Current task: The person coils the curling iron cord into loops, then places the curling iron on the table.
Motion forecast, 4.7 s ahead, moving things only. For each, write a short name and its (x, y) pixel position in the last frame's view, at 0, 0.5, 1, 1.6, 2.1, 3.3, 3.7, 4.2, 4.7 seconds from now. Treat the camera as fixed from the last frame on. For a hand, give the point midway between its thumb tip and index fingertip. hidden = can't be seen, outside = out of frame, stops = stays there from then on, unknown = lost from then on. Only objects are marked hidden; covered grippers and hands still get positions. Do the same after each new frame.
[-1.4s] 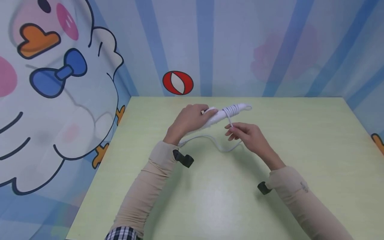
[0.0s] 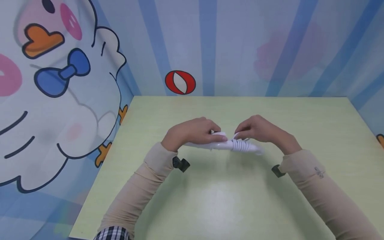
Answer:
white curling iron with cord: (215, 143) (208, 144) (207, 145) (204, 133) (204, 128) (216, 134) (218, 140) (217, 151) (211, 149)
left hand: (218, 140) (216, 143) (213, 141) (207, 128) (207, 124) (219, 129) (217, 136) (218, 147) (217, 146)
right hand: (231, 136) (228, 139) (226, 141) (224, 136) (223, 136) (229, 131) (230, 133) (229, 133) (228, 138)

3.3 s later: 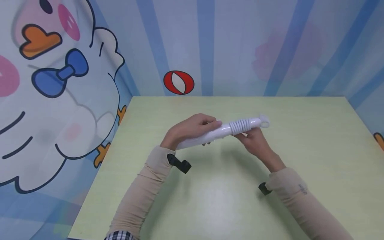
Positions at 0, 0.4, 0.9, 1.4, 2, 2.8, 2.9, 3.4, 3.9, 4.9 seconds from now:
white curling iron with cord: (214, 133) (217, 140) (216, 151) (210, 148) (208, 140) (208, 129) (208, 129) (213, 133) (215, 138) (217, 152)
left hand: (218, 128) (216, 135) (216, 146) (215, 145) (212, 137) (210, 125) (210, 125) (216, 126) (218, 133) (221, 147)

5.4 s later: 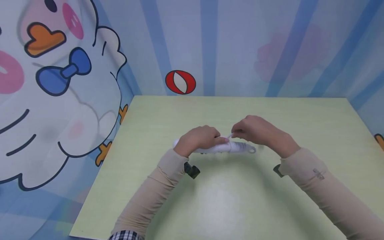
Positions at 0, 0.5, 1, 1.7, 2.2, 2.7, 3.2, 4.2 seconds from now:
white curling iron with cord: (215, 147) (212, 136) (213, 128) (216, 125) (219, 133) (222, 144) (222, 151) (217, 143)
left hand: (220, 142) (217, 132) (215, 124) (218, 119) (222, 128) (222, 140) (226, 146) (221, 138)

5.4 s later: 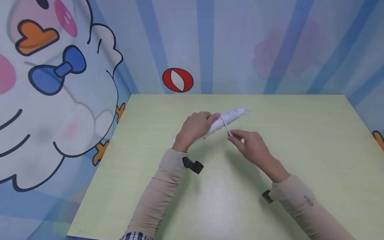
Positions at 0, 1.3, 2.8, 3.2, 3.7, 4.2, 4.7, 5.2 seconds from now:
white curling iron with cord: (213, 126) (220, 143) (222, 163) stops
left hand: (213, 121) (222, 141) (222, 163) (224, 164) (224, 164) (224, 164) (222, 162) (220, 162)
right hand: (225, 135) (228, 142) (229, 152) stops

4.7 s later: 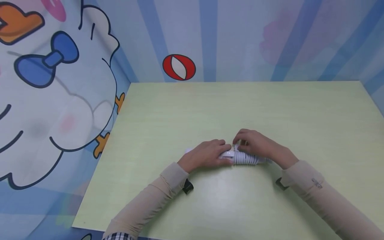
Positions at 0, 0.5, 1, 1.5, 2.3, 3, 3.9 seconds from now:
left hand: (226, 155) (224, 155) (224, 156) (223, 159) (221, 153) stops
right hand: (232, 144) (232, 144) (231, 143) (231, 143) (231, 139) stops

